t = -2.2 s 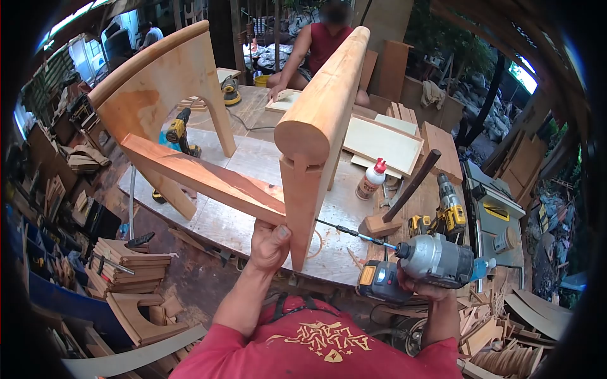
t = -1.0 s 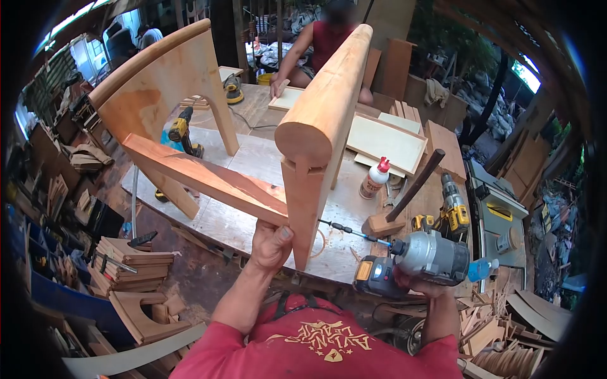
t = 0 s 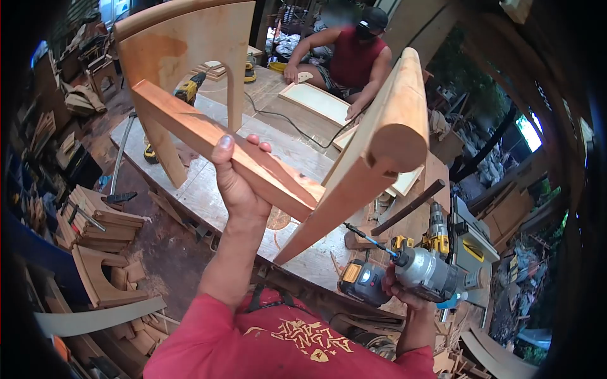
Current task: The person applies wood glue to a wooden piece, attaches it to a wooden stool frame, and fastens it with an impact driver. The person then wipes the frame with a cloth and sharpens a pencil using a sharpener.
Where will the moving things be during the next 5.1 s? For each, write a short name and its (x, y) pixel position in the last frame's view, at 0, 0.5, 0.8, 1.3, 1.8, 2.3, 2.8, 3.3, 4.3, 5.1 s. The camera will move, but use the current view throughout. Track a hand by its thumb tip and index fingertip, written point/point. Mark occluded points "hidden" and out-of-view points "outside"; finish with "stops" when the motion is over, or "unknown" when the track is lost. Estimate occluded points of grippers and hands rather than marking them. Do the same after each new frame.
gray impact driver: (417, 273) (414, 271) (408, 267) (408, 260) (408, 260) (407, 290) (363, 331) (385, 346) (419, 306) (417, 301)
left hand: (220, 139)/(245, 138) (222, 138)/(248, 140) (221, 138)/(245, 138) (221, 139)/(246, 137) (225, 137)/(244, 133) (301, 247)/(302, 196) (296, 257)/(295, 218) (292, 291)/(297, 268) (422, 283)/(428, 277) (432, 273)/(431, 268)
right hand: (396, 286)/(394, 258) (413, 264)/(393, 258) (378, 277)/(380, 257) (375, 270)/(378, 250) (379, 264)/(378, 249) (382, 302)/(395, 269) (341, 329)/(362, 308) (377, 333)/(395, 327) (413, 299)/(421, 298) (408, 298)/(419, 298)

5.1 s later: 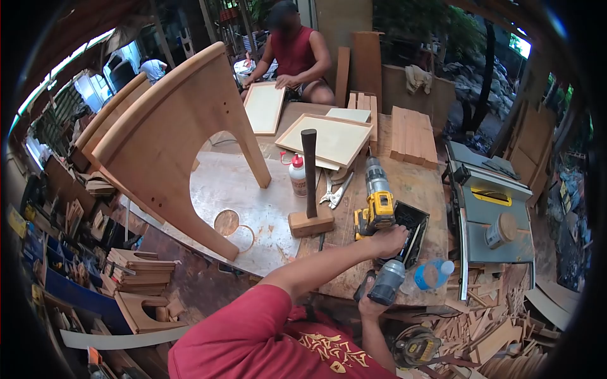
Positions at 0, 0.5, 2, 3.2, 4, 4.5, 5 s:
wooden stool frame: (161, 142) (161, 142) (161, 142) (161, 142) (161, 142) (161, 142) (127, 186)
gray impact driver: (385, 283) (397, 284) (246, 332) (263, 258) (252, 249) (247, 245) (253, 244)
small dark screw: hidden (341, 268) (186, 253) (163, 206) (164, 207) (173, 210) (179, 209)
left hand: (403, 243)/(402, 238) (345, 270)/(346, 268) (180, 252)/(190, 241) (167, 215)/(173, 201) (161, 212)/(168, 200) (162, 230)/(169, 221) (120, 171)/(128, 171)
right hand: (368, 281)/(390, 279) (379, 281)/(387, 279) (233, 332)/(235, 320) (239, 270)/(235, 253) (237, 255)/(231, 236) (228, 254)/(231, 237) (238, 260)/(234, 236)

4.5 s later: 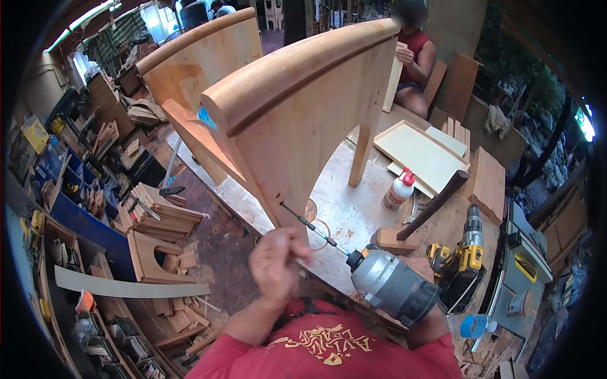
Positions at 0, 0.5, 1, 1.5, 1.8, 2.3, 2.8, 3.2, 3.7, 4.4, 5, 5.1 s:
wooden stool frame: (218, 147) (226, 150) (223, 147) (225, 148) (223, 150) (222, 148) (231, 150) (229, 148) (228, 145) (232, 146) (233, 142) (232, 136)
gray impact driver: (392, 286) (376, 297) (373, 284) (366, 269) (360, 271) (365, 269) (373, 267) (331, 261) (323, 262) (338, 263) (406, 297) (416, 304)
left hand: (269, 236)/(281, 224) (203, 122)/(212, 123) (202, 124)/(213, 125) (204, 125)/(214, 126) (201, 124)/(214, 124) (200, 124)/(213, 124) (201, 125)/(218, 112) (202, 126)/(215, 127) (202, 126)/(216, 129) (202, 126)/(216, 129) (192, 132)/(212, 124) (198, 151)/(216, 139)
right hand: (363, 290)/(370, 270) (365, 294)/(370, 267) (360, 288)/(366, 263) (356, 271)/(360, 256) (348, 281)/(342, 276) (349, 274)/(349, 255) (354, 280)/(355, 248) (347, 271)/(346, 244) (347, 268)/(348, 249) (350, 264)/(356, 247) (370, 288)/(371, 271) (383, 303)/(390, 287)

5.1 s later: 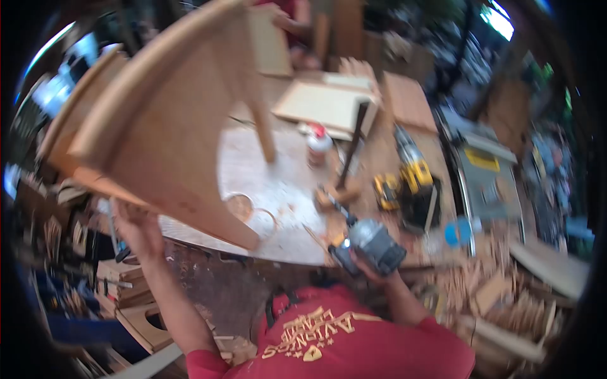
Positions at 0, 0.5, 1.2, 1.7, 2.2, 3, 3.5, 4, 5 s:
wooden stool frame: (138, 175) (131, 176) (131, 176) (131, 176) (131, 176) (122, 182) (121, 183) (138, 177) (115, 186)
gray impact driver: (372, 246) (393, 241) (363, 240) stops
pinkish cloth: hidden hidden (164, 187) (164, 187) (166, 196) (179, 245) (184, 255) (209, 220) (166, 269)
left hand: (113, 205)/(124, 185) (197, 246)/(188, 236) (151, 287)/(147, 284) (132, 280)/(127, 275) (118, 255)/(114, 250) (40, 151)/(42, 133) stops
right hand: (349, 257)/(347, 239) (381, 244)/(386, 240) (346, 279)/(356, 273) (145, 198)/(147, 193) (150, 185)/(156, 184) (128, 226)/(126, 216) (138, 247)/(137, 238) (183, 220)/(175, 204) (105, 265)/(97, 251)

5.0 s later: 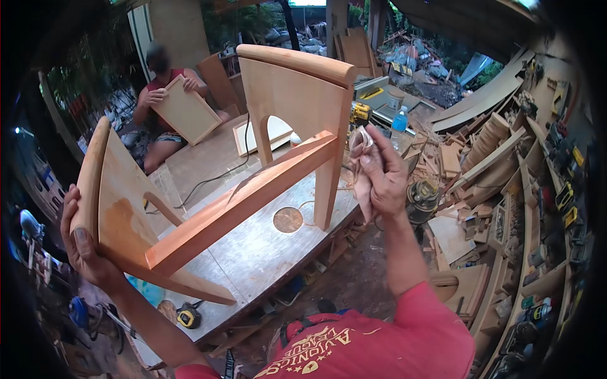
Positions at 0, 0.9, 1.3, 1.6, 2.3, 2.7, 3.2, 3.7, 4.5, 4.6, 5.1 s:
wooden stool frame: (245, 201) (211, 221) (218, 217) (238, 207) (268, 206) (303, 200) (278, 189) (290, 200) (256, 161) (252, 157) (259, 108)
pinkish cloth: (363, 171) (208, 321) (199, 280) stops
left hand: (79, 229)/(75, 199) (82, 235)/(71, 208) (84, 228)/(70, 203) (149, 264)/(118, 248) (216, 282)/(193, 275) (273, 286)/(233, 273) (150, 257)/(147, 240) (150, 252)/(162, 236) (310, 342)/(274, 321) (328, 325)/(290, 306) (368, 217)/(356, 222)
right hand: (367, 156)/(370, 129) (194, 330)/(183, 324) (214, 333)/(205, 329) (325, 296)/(320, 296) (334, 194)/(354, 166) (294, 282)/(292, 243) (245, 309)/(245, 297) (301, 327)/(294, 317) (383, 209)/(366, 206) (373, 194)/(354, 192) (354, 194)/(351, 160)

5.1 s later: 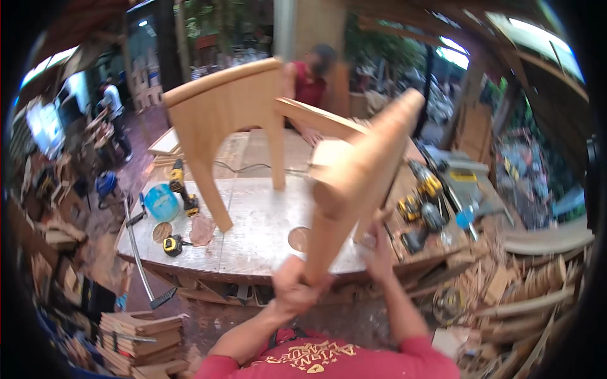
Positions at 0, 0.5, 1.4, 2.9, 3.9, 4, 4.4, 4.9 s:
wooden stool frame: (318, 128) (344, 129) (285, 114) (271, 111) (255, 108) stops
wooden pencil: hidden hidden hidden hidden (374, 248) (372, 249) (368, 252) (261, 320)
left hand: (330, 278)/(317, 273) (236, 210)/(211, 192) (194, 201)/(191, 196) (184, 200)/(184, 197) (255, 285)/(249, 283) (269, 294)/(266, 293) (269, 327)/(269, 328) (198, 369)/(189, 367)
right hand: (358, 254)/(376, 222) (319, 284)/(336, 267) (335, 232)/(346, 206) (324, 221)/(326, 208) (379, 256)/(382, 245) (384, 255)/(385, 247) (375, 261)/(375, 256) (275, 320)/(273, 318)

